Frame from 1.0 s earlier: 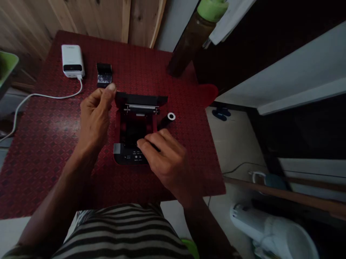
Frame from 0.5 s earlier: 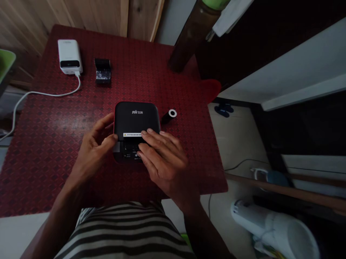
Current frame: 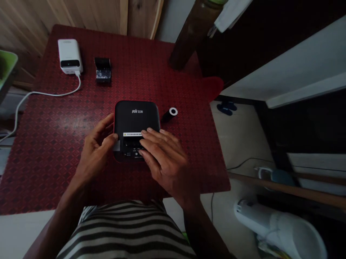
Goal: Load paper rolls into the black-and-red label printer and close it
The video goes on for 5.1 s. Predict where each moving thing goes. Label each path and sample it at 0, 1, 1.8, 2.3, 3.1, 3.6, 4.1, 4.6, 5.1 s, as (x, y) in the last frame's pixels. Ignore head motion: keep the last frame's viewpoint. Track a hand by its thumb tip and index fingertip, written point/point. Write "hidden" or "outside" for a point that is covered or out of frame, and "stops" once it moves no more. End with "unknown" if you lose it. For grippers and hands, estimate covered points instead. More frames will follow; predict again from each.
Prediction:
black paper roll with white end: hidden hidden (132, 127) (142, 129) (166, 149) (166, 149) hidden hidden hidden
black paper roll with white end: (170, 114) (170, 114) (170, 114) (170, 114) (170, 114) (172, 113) (138, 130) (134, 126) (133, 127)
left hand: (119, 133)/(116, 115) (119, 141)/(118, 120) (121, 149)/(116, 121) (120, 149)/(116, 121) (120, 148)/(115, 120) (121, 148)/(115, 120) (121, 148)/(116, 120) (122, 149)/(116, 121) (115, 145)/(115, 122)
right hand: (145, 148)/(135, 143) (147, 162)/(155, 141) (133, 125)/(128, 128) (144, 128)/(137, 127) (174, 157)/(170, 139) (167, 118)/(170, 111) (145, 133)/(137, 132) (139, 124)/(131, 127) (140, 134)/(123, 137)

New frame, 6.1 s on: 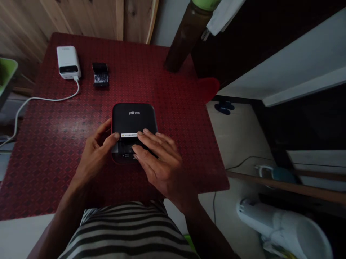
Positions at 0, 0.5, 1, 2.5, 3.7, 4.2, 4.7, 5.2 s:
black paper roll with white end: (164, 150) (164, 150) (164, 150) (164, 150) (164, 150) (164, 150) (178, 143) (132, 128)
black paper roll with white end: hidden hidden hidden (130, 128) (170, 112) stops
left hand: (120, 132)/(118, 120) (117, 133)/(117, 123) (117, 141)/(115, 128) (114, 150)/(115, 128) stops
right hand: (139, 150)/(127, 151) (140, 154)/(129, 141) (140, 161)/(163, 134) (132, 125)/(123, 127) (165, 111)/(173, 108) (174, 139)/(175, 133) (174, 149)/(169, 138) (135, 126)/(129, 130)

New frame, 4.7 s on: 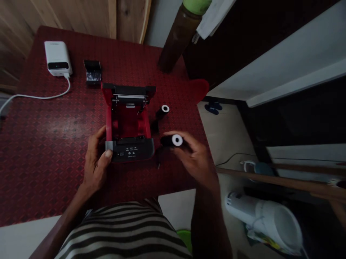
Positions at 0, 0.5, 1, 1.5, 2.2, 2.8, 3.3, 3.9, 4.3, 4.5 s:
black-and-red label printer: (129, 126) (129, 127) (128, 126) (129, 127) (130, 131) (129, 131) (129, 133) (128, 135) (128, 133) (128, 130)
black paper roll with white end: (172, 141) (127, 126) (126, 127) (125, 129) hidden hidden hidden hidden (127, 134) (127, 134)
left hand: (110, 147)/(110, 126) (110, 149)/(109, 127) (111, 149)/(109, 126) (103, 138)/(106, 123) (109, 114)/(104, 102) (115, 132)/(111, 114) (112, 141)/(108, 125) (109, 141)/(108, 126) (111, 141)/(109, 127) (108, 142)/(107, 125)
right hand: (167, 146)/(163, 136) (129, 124)/(124, 128) (130, 125)/(121, 128) (126, 133)/(124, 142) (138, 145)/(129, 151) (136, 150)/(126, 148) (137, 163)/(153, 135) (132, 162)/(142, 141) (131, 163)/(142, 141) (135, 165)/(145, 139)

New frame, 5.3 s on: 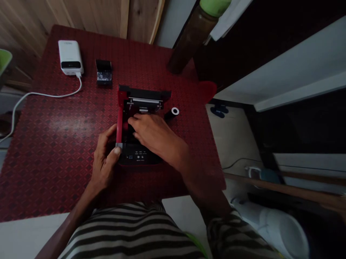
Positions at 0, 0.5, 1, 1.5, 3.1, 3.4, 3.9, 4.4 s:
black paper roll with white end: (135, 129) (188, 142) (167, 146) (166, 142) stops
black paper roll with white end: (172, 114) (172, 114) (172, 114) (172, 114) (136, 128) (136, 130) stops
left hand: (118, 145)/(119, 125) (119, 145)/(118, 125) (119, 145)/(118, 125) (119, 144)/(118, 125) (118, 145)/(118, 125) (121, 144)/(121, 126) (114, 84)/(121, 85) (128, 131)/(119, 114)
right hand: (138, 128)/(128, 130) (180, 147)/(182, 137) (162, 149)/(159, 140) (183, 144)/(177, 140) (141, 128)/(130, 129) (139, 138)/(128, 145) (144, 139)/(135, 146) (147, 147)/(139, 149)

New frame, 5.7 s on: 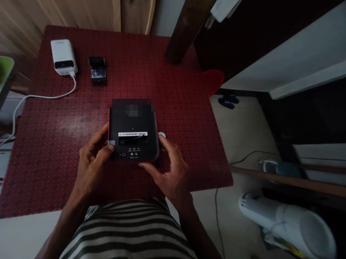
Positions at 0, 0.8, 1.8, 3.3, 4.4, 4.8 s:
black paper roll with white end: (161, 137) (161, 137) hidden (160, 139) (131, 126) (128, 126)
black paper roll with white end: (131, 129) (131, 129) (130, 122) (164, 109) stops
right hand: (141, 158)/(155, 133) (139, 159)/(160, 133) (132, 120)/(124, 118) (158, 143)/(156, 134) (135, 121)/(129, 126) (135, 134)/(121, 141)

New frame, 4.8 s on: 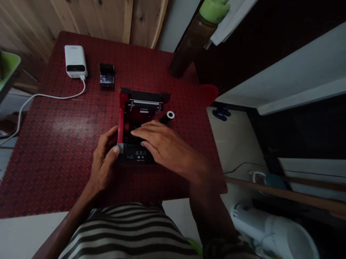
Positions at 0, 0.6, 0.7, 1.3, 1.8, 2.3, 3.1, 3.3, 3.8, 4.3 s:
black paper roll with white end: (135, 130) (139, 135) (139, 135) (139, 135) (139, 135) (139, 135) (139, 135) (139, 135) (136, 128) (179, 148)
left hand: (120, 144)/(121, 128) (130, 102)/(128, 105) (127, 120)/(127, 107) (129, 139)/(121, 117) (125, 143)/(119, 124) (122, 144)/(120, 126) stops
right hand: (142, 138)/(127, 144) (145, 149)/(139, 158) (146, 151)/(139, 158) (148, 149)/(143, 157) (155, 159)/(165, 139) (144, 161)/(155, 144) (162, 157)/(167, 139) (149, 133)/(138, 132) (140, 128)/(130, 130) (179, 153)/(177, 142)

